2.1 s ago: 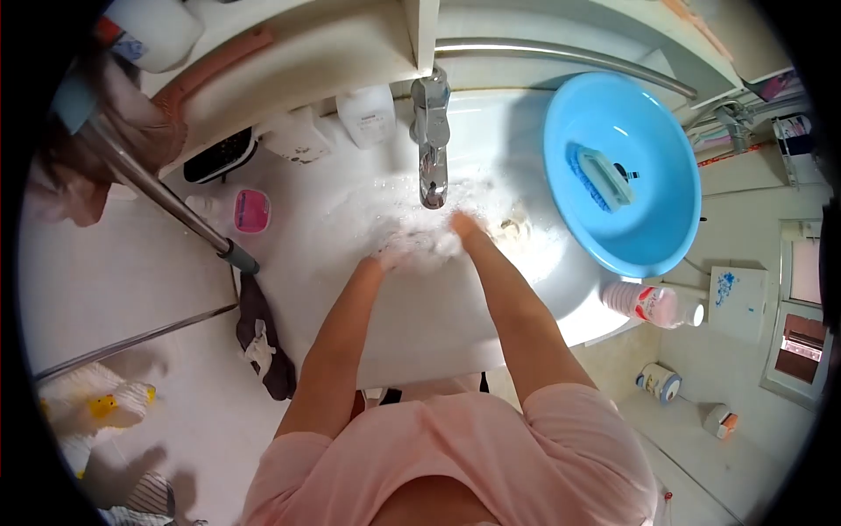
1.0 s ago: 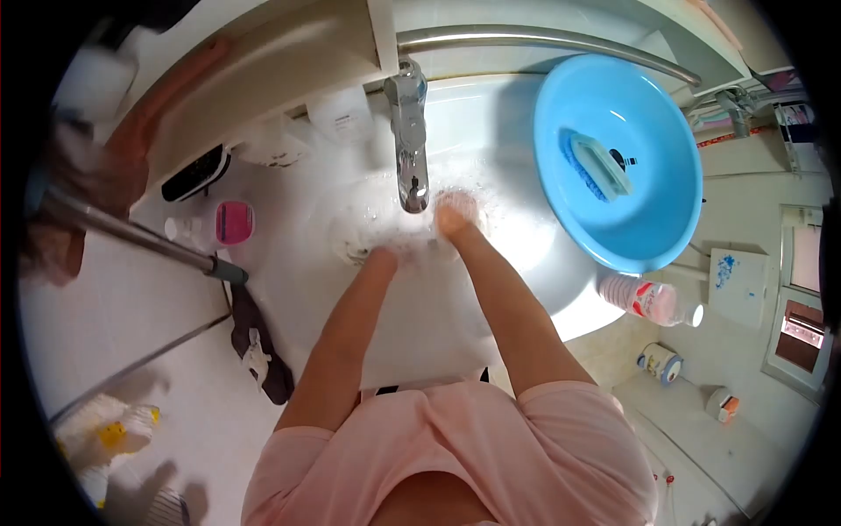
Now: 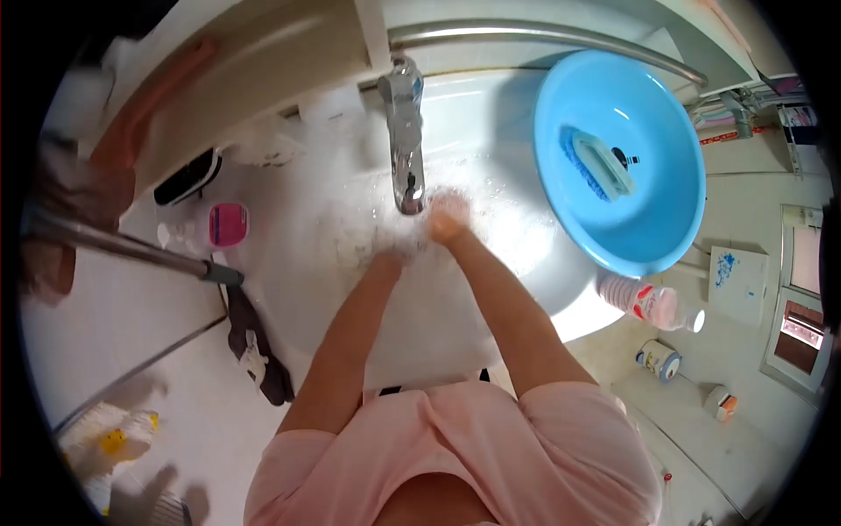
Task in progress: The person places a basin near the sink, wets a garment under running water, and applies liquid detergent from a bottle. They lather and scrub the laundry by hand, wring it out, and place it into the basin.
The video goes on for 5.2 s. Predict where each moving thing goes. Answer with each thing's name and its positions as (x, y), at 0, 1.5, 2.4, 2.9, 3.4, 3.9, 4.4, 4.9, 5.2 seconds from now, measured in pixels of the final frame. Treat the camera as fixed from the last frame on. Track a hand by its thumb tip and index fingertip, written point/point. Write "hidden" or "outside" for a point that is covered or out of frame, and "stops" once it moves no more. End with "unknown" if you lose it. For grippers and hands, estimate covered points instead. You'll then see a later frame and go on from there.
white soapy garment: (414, 243) (406, 247) (413, 264) (416, 229) (412, 254) (418, 240) (412, 238) (422, 250) (412, 245)
left hand: (422, 260)/(411, 230) (374, 264)/(358, 238) (413, 272)/(410, 241) (414, 229)/(404, 217) (411, 285)/(400, 250) (420, 236)/(405, 234) (359, 252)/(351, 226) (419, 264)/(414, 232) (425, 228)/(409, 214)
right hand: (431, 218)/(432, 212) (439, 243)/(461, 211) (416, 292)/(429, 254) (425, 204)/(436, 199) (426, 261)/(433, 243) (431, 229)/(435, 229) (464, 205)/(471, 196) (439, 256)/(442, 255) (431, 208)/(440, 210)

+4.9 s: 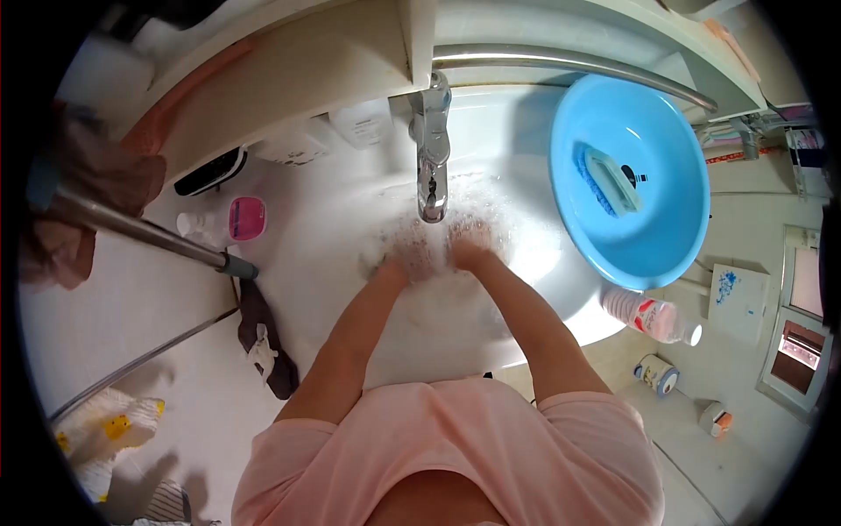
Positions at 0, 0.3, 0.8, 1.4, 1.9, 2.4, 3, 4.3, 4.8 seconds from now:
white soapy garment: (434, 255) (425, 250) (447, 260) (440, 241) (391, 278) (412, 318) (425, 309) (441, 347) (460, 323)
left hand: (430, 269)/(427, 237) (439, 234)/(424, 219) (439, 286)/(435, 259) (427, 258)/(422, 248) (320, 286)/(308, 252) (406, 293)/(381, 225) (373, 266)/(405, 264) (418, 327)/(450, 298) (438, 309)/(461, 283)
right hand: (449, 261)/(452, 260) (445, 215)/(453, 216) (429, 284)/(428, 262) (440, 217)/(449, 217) (482, 261)/(499, 239) (407, 304)/(417, 262) (370, 320)/(381, 293) (377, 387)/(382, 363) (451, 328)/(474, 295)

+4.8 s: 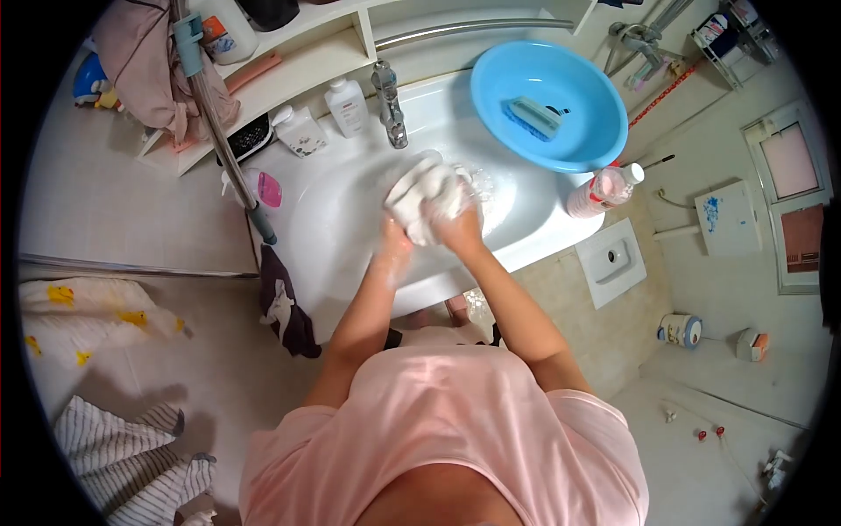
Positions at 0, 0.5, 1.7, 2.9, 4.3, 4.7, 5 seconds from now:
white soapy garment: (428, 197) (427, 207) (420, 219) (379, 219) (374, 241) (399, 228) (395, 223)
left hand: (406, 178)/(420, 164) (411, 188)/(421, 180) (423, 217)/(420, 199) (321, 242)/(326, 225) (318, 277)/(315, 255) (405, 264)/(389, 235) (441, 253)/(432, 228)
right hand: (423, 203)/(435, 180) (405, 209)/(419, 181) (404, 227)/(402, 207) (459, 199)/(464, 175) (422, 231)/(433, 202) (481, 185)/(485, 173) (443, 245)/(438, 225)

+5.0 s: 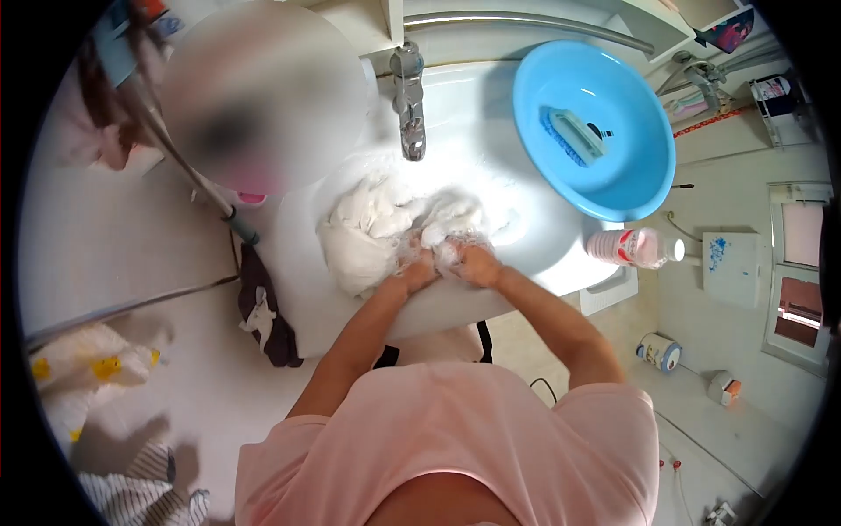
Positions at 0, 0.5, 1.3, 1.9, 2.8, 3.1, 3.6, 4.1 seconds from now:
white soapy garment: (394, 230) (384, 216) (412, 220) (408, 221) (419, 213) (423, 212) (416, 219) (423, 207)
left hand: (442, 268)/(435, 237) (442, 228)/(432, 208) (421, 241)/(409, 210) (408, 241)/(392, 210) (409, 195)/(399, 184) (387, 232)/(355, 197) (413, 229)/(396, 199) (394, 218)/(380, 207)
right hand: (447, 268)/(444, 241) (433, 189)/(443, 190) (436, 205)/(435, 197) (427, 214)/(439, 205) (431, 180)/(435, 174) (463, 192)/(471, 167) (431, 224)/(427, 210) (445, 174)/(453, 174)

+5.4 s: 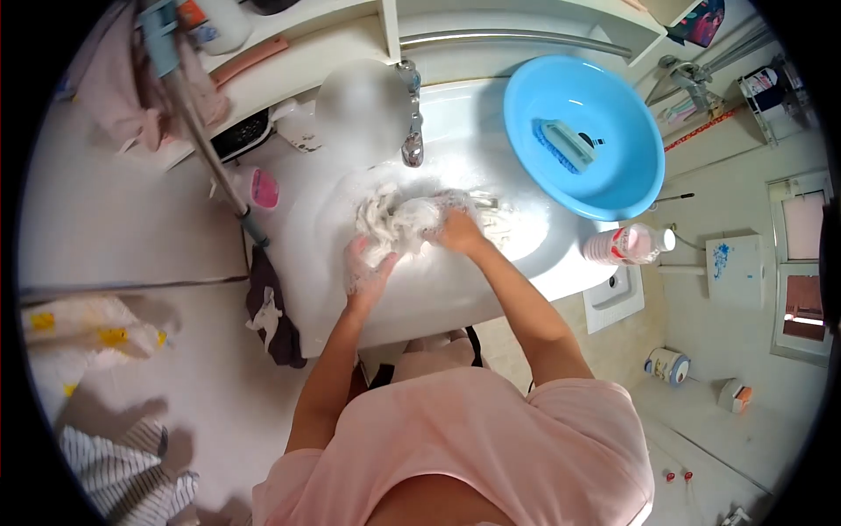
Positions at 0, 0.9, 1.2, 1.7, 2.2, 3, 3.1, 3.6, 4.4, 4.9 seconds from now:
white soapy garment: (414, 220) (409, 241) (416, 257) (399, 247) (392, 281) (372, 245) (367, 243) (357, 253) (393, 230) (396, 240)
left hand: (394, 255)/(363, 231) (395, 222)/(409, 198) (413, 239)/(431, 232) (417, 235)/(381, 210) (375, 271)/(393, 240) (366, 236)/(348, 214) (331, 230)/(341, 216) (321, 252)/(341, 222) (349, 225)/(373, 207) (365, 236)/(378, 216)
right hand: (426, 237)/(432, 212) (404, 203)/(411, 172) (386, 221)/(379, 196) (364, 206)/(378, 197) (367, 217)/(348, 187) (389, 212)/(387, 203) (423, 215)/(416, 216) (361, 268)/(382, 213) (443, 204)/(410, 214) (415, 227)/(403, 206)

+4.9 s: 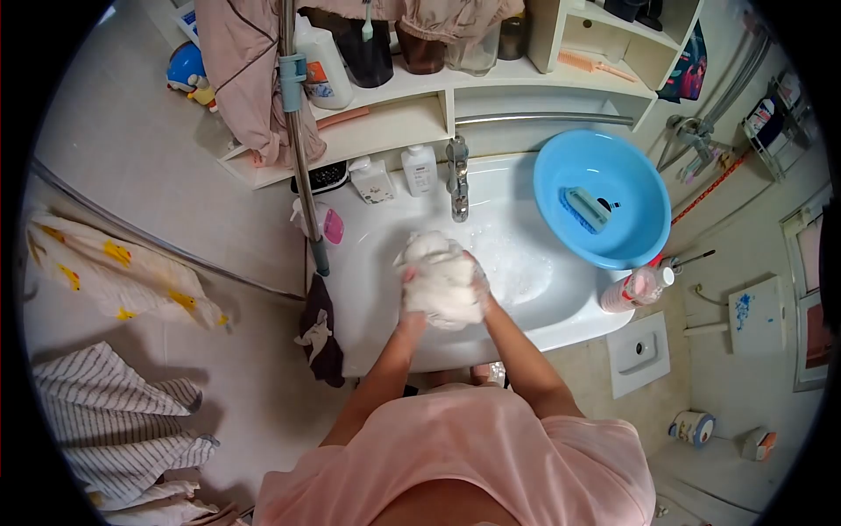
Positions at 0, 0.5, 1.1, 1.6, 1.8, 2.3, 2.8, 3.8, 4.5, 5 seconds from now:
white soapy garment: (442, 279) (441, 280) (437, 284) (446, 276) (451, 273) (467, 291) (464, 271) (470, 283) (472, 292) (472, 274)
left hand: (418, 271)/(429, 258) (413, 273)/(432, 256) (414, 270)/(438, 258) (433, 288)/(426, 269) (414, 304)/(401, 286) (459, 299)/(450, 285) (449, 266)/(447, 265) (462, 288)/(462, 282) (455, 304)/(455, 297) (446, 278)/(436, 278)
right hand: (458, 269)/(449, 254) (466, 242)/(457, 244) (427, 294)/(448, 253) (474, 257)/(476, 239) (492, 263)/(495, 255) (464, 308)/(463, 295) (471, 246)/(478, 246) (466, 255)/(474, 255) (467, 298)/(477, 292) (480, 248)/(483, 249)

